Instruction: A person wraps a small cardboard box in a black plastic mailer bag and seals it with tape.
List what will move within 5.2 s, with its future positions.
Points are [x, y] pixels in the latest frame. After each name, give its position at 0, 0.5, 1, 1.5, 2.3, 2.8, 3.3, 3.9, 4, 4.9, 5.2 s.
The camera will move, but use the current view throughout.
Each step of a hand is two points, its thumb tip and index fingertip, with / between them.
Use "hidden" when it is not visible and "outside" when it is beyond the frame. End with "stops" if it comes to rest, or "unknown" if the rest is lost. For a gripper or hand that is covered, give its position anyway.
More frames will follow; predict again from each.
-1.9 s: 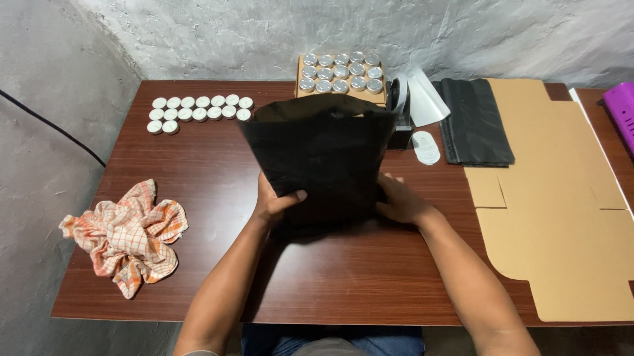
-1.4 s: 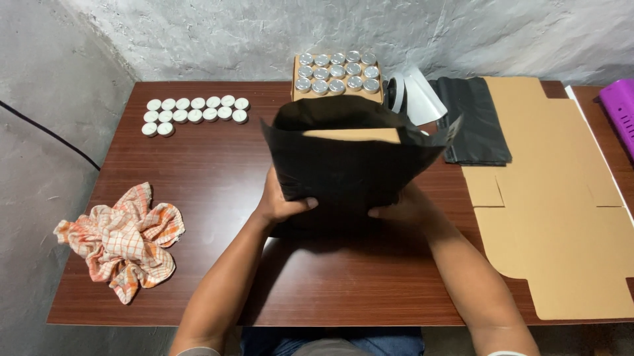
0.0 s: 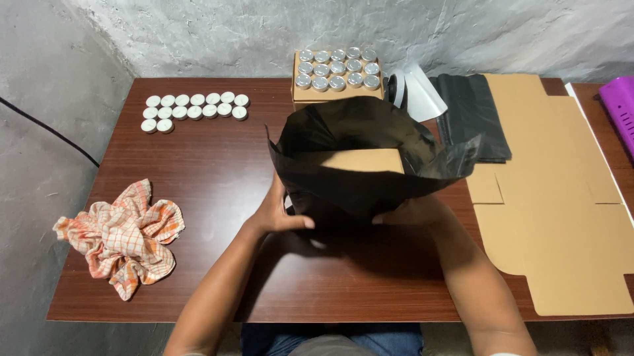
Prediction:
black plastic mailer bag: [355, 170] [358, 146] [343, 153] [357, 176] [353, 170] [347, 177] [347, 176] [344, 170] [345, 173] [342, 170] [340, 161]
small cardboard box: [352, 161] [353, 161] [355, 160] [357, 160] [368, 154] hidden hidden hidden hidden hidden hidden
left hand: [314, 223]/[291, 152] [314, 217]/[304, 155] [307, 221]/[304, 158] [322, 207]/[298, 144] [309, 206]/[296, 155] [300, 208]/[291, 161] [276, 177]/[282, 173] [256, 156]/[268, 166] [242, 180]/[261, 163] [275, 187]/[278, 155] [277, 160]/[266, 159]
right hand: [372, 222]/[378, 199] [383, 211]/[379, 172] [375, 212]/[375, 174] [402, 207]/[397, 179] [368, 217]/[383, 192] [390, 238]/[388, 194] [410, 172]/[416, 164] [421, 164]/[421, 170] [413, 171]/[413, 176] [408, 168]/[408, 172] [425, 150]/[426, 165]

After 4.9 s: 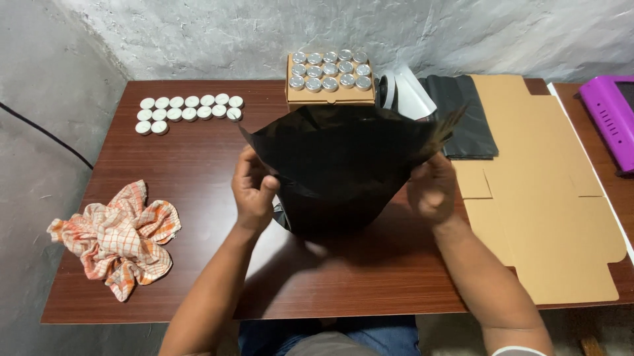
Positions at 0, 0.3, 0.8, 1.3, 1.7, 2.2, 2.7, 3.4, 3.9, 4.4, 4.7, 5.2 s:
black plastic mailer bag: [335, 168] [332, 160] [335, 179] [332, 161] [331, 159] [334, 169] [334, 166] [332, 161] [328, 172] [330, 170] [332, 170] [333, 187]
left hand: [270, 186]/[272, 156] [271, 160]/[260, 159] [264, 164]/[264, 162] [261, 161]/[261, 162] [266, 153]/[261, 158] [259, 182]/[252, 132] [283, 184]/[273, 159] [263, 166]/[260, 161] [258, 155]/[259, 161] [259, 162]/[245, 142] [265, 173]/[281, 169] [307, 209]/[308, 151]
right hand: [398, 165]/[397, 169] [413, 147]/[415, 162] [410, 150]/[399, 144] [407, 137]/[406, 149] [412, 134]/[414, 156] [385, 162]/[390, 151] [411, 164]/[408, 145] [416, 146]/[413, 137] [407, 135]/[404, 152] [392, 149]/[404, 129] [414, 137]/[405, 128] [363, 205]/[352, 146]

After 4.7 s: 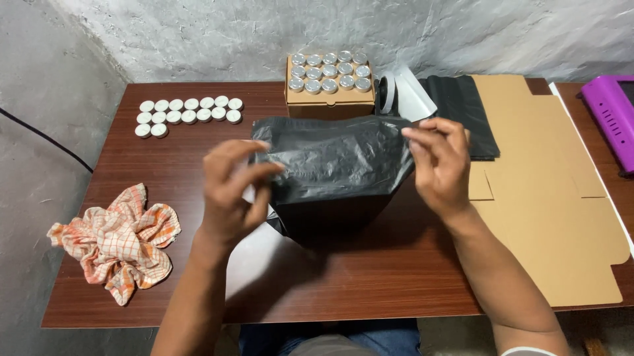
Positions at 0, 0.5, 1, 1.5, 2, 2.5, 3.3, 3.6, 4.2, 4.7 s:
black plastic mailer bag: [332, 173] [333, 190] [331, 191] [326, 203] [326, 201] [325, 203] [329, 203] [327, 207] [325, 207] [323, 200]
left hand: [264, 177]/[280, 172] [306, 212]/[308, 154] [289, 220]/[284, 164] [293, 256]/[297, 223] [284, 250]/[302, 240] [293, 258]/[304, 240] [317, 178]/[312, 156] [290, 163]/[280, 160] [271, 221]/[263, 207] [280, 220]/[271, 219]
right hand: [415, 140]/[406, 130] [364, 208]/[353, 149] [374, 213]/[364, 154] [372, 250]/[366, 219] [378, 249]/[362, 239] [361, 257]/[353, 226] [333, 179]/[325, 158] [350, 166]/[354, 153] [388, 228]/[384, 231] [371, 208]/[375, 212]

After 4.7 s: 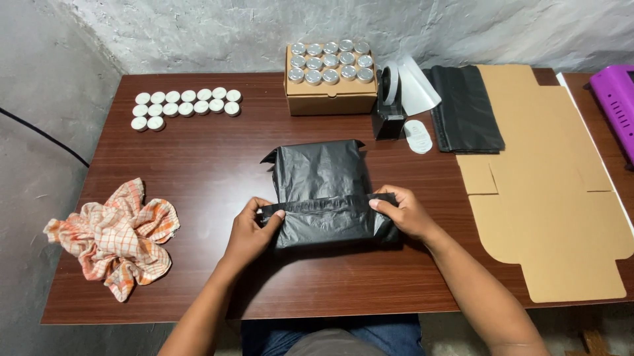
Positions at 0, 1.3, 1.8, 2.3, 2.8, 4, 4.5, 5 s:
left hand: [281, 216]/[272, 215] [305, 199]/[312, 194] [305, 212]/[314, 203] [304, 206]/[320, 204] [300, 209]/[320, 204] [316, 208]/[320, 203] stops
right hand: [373, 204]/[378, 208] [351, 198]/[340, 181] [351, 198]/[341, 180] [363, 173]/[348, 166] [398, 114]/[397, 113] [395, 120]/[398, 123] stops

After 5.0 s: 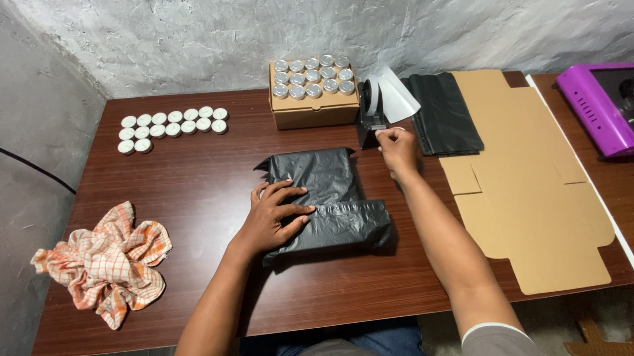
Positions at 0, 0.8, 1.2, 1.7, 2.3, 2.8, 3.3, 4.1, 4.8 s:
piece of clear tape: hidden [377, 128] [370, 137] [328, 191] [320, 205] [321, 206] hidden hidden hidden
left hand: [307, 218]/[311, 212] [306, 219]/[310, 212] [306, 218]/[311, 211] [306, 217]/[312, 209] [307, 219]/[312, 211] [308, 219]/[312, 211] [306, 220]/[312, 212] [305, 261]/[308, 217] [295, 242]/[278, 194]
right hand: [377, 131]/[378, 132] [381, 134]/[378, 132] [373, 143]/[371, 140] [333, 192]/[329, 188] [322, 208]/[319, 200] [322, 208]/[321, 182] [326, 194]/[318, 173] [339, 257]/[331, 205] [349, 248]/[357, 191]

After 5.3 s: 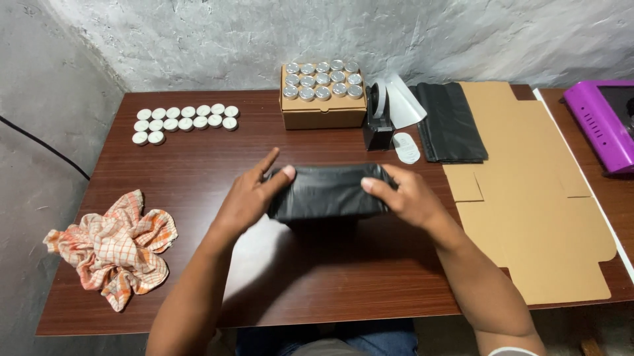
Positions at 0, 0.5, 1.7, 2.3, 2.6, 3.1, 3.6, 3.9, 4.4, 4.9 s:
black plastic mailer bag: [328, 196] [320, 179] [323, 196] [324, 196] [322, 196] [323, 194] [321, 196] stops
left hand: [292, 172]/[279, 150] [263, 172]/[282, 146] [291, 191]/[289, 205] [319, 177]/[313, 153] [296, 160]/[288, 141] [294, 200]/[281, 187] [316, 236]/[310, 199] [291, 253]/[281, 207] [242, 253]/[227, 222] [246, 221]/[231, 195]
right hand: [365, 183]/[365, 176] [378, 185]/[378, 162] [352, 199]/[353, 208] [330, 187]/[328, 160] [345, 172]/[358, 141] [351, 205]/[356, 184] [340, 240]/[347, 196] [357, 245]/[360, 206] [401, 243]/[409, 214] [392, 209]/[399, 185]

